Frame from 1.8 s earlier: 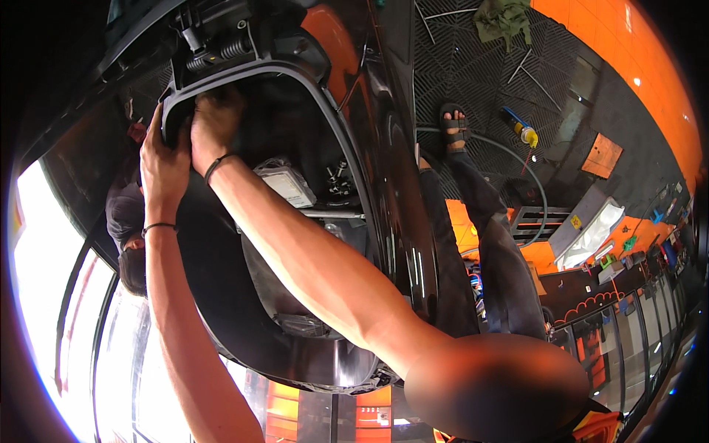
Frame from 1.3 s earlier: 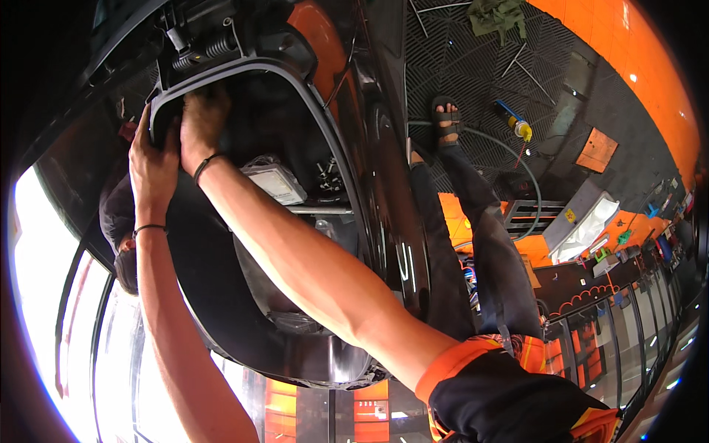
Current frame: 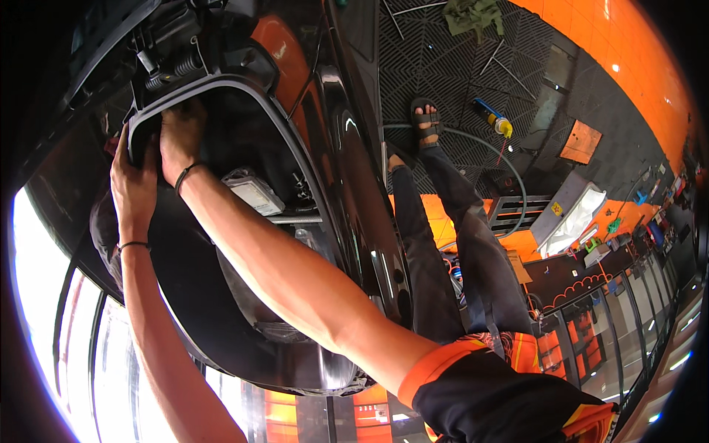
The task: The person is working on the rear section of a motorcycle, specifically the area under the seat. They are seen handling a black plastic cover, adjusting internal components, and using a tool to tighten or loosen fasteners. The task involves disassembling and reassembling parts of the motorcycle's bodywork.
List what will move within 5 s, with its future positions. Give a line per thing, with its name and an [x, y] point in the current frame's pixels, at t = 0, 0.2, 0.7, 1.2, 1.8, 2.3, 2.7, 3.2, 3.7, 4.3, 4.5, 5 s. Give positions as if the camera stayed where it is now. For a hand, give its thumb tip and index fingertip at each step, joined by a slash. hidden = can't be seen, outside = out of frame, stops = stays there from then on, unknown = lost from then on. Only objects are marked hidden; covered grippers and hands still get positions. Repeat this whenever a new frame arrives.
left hand: [149, 139]/[132, 121] [150, 141]/[132, 123] [149, 143]/[132, 125] [149, 144]/[133, 121] [149, 143]/[130, 122] [161, 139]/[143, 106] [158, 142]/[143, 126] [277, 53]/[290, 52] [298, 34]/[309, 42] [294, 50]/[300, 36] [288, 49]/[301, 46] [285, 40]/[303, 41]
right hand: [165, 100]/[165, 91] [165, 103]/[165, 92] [162, 107]/[166, 94] [163, 106]/[164, 98] [167, 107]/[163, 102] [161, 174]/[167, 154] [309, 108]/[308, 66] [321, 87]/[325, 46] [327, 94]/[329, 42] [322, 94]/[330, 42] [324, 96]/[329, 48] [323, 92]/[326, 50]

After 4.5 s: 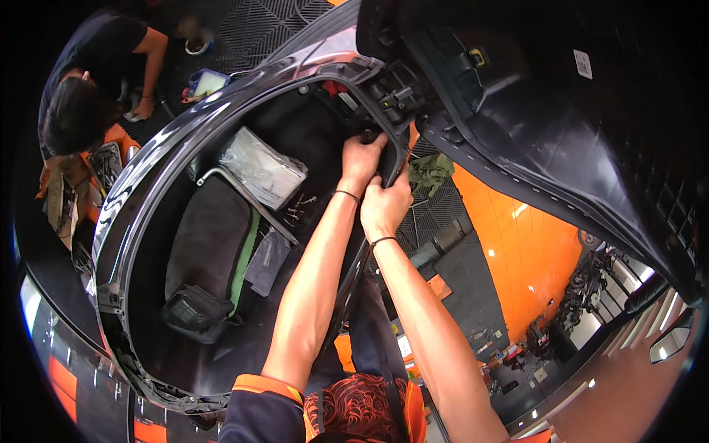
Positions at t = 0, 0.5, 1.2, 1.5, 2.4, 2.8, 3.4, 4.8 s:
left hand: [382, 135]/[380, 136] [387, 130]/[381, 134] [391, 133]/[391, 137] [388, 132]/[385, 135] [395, 132]/[393, 132] [397, 124]/[389, 122] [396, 127]/[389, 125] [397, 127]/[389, 113]

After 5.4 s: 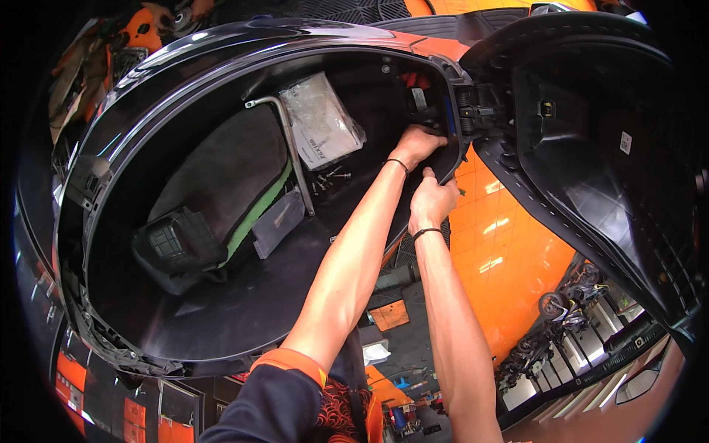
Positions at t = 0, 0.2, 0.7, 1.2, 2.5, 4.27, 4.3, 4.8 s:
left hand: [448, 145]/[443, 139] [444, 142]/[439, 138] [445, 142]/[438, 141] [447, 145]/[440, 142] [442, 145]/[430, 145] [430, 140]/[428, 139] [430, 140]/[429, 139] [363, 165]/[369, 139]

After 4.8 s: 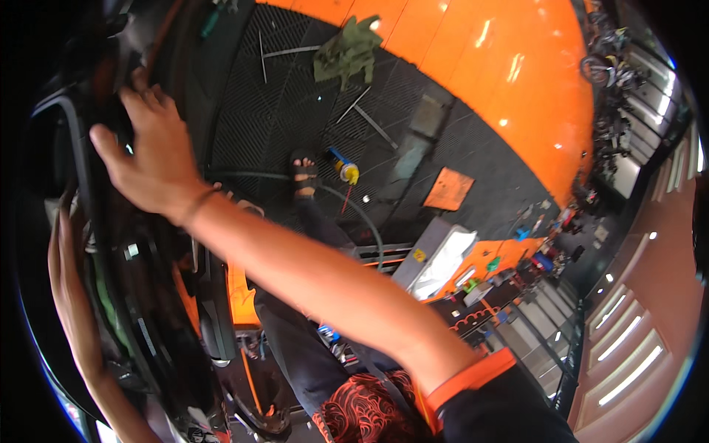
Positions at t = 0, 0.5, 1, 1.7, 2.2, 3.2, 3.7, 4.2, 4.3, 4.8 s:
metal T-handle socket wrench: [366, 116] [365, 113] [389, 115] hidden [35, 183] [62, 147] [63, 185] [56, 174] [66, 189] [60, 168]
right hand: [114, 139]/[144, 87] [363, 111]/[366, 105] [391, 113]/[390, 113] [57, 324]/[46, 304] [62, 179]/[66, 160] [99, 153]/[99, 142] [118, 152]/[118, 143] [118, 147]/[117, 137] [127, 157]/[123, 148] [125, 141]/[122, 134]

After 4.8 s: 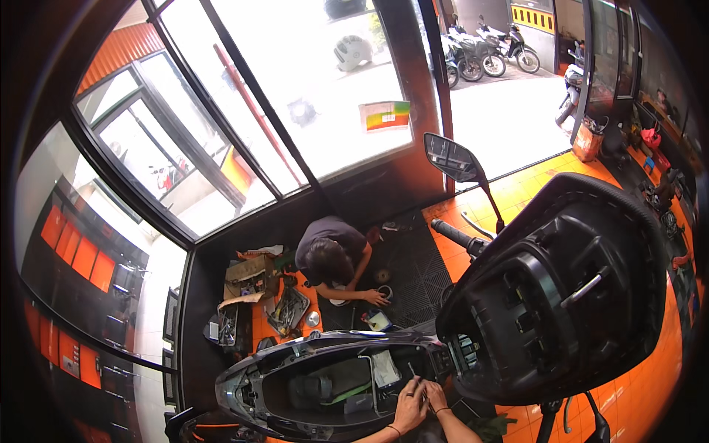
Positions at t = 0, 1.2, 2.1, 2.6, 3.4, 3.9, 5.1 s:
metal T-handle socket wrench: [419, 382] [405, 394] [426, 388] [413, 396] [421, 394] [415, 398] [423, 369]
left hand: [425, 400]/[424, 388] [426, 394]/[410, 390] [427, 406]/[430, 399] [425, 404]/[433, 389] [432, 403]/[420, 385] [432, 403]/[419, 399] [404, 403]/[398, 392]
right hand: [420, 391]/[421, 386] [417, 394]/[419, 391] [418, 393]/[420, 390] [418, 395]/[419, 390] [419, 395]/[418, 390] [421, 394]/[415, 390] [417, 374]/[423, 371]

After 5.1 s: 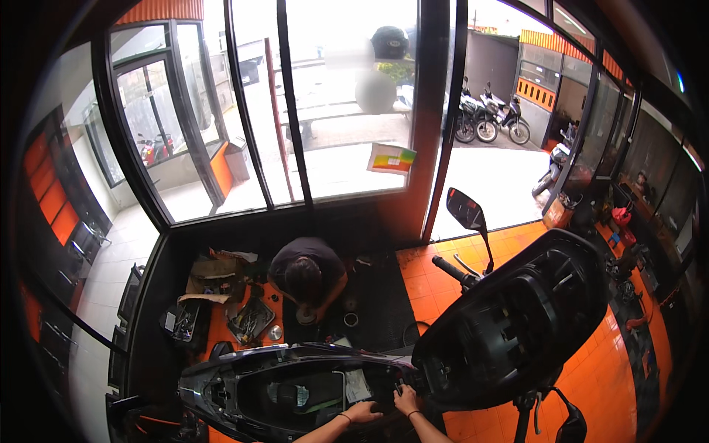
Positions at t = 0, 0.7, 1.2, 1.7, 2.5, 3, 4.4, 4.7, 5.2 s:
metal T-handle socket wrench: [400, 389] [413, 392] [404, 360] [396, 362] [394, 362] [390, 365] [391, 365] [388, 371] [392, 367]
left hand: [383, 416]/[375, 407] [274, 420]/[280, 418] [285, 423]/[282, 419] [296, 426]/[291, 424] [354, 399]/[346, 394] [396, 372]/[391, 354] [392, 369]/[392, 358] [386, 375]/[388, 372] [390, 370]/[394, 365]
right hand: [394, 392]/[399, 390] [403, 399]/[409, 395] [402, 365]/[406, 365] [391, 366]/[390, 365] [390, 356]/[385, 363] [385, 374]/[386, 368] [383, 375]/[384, 372] stops

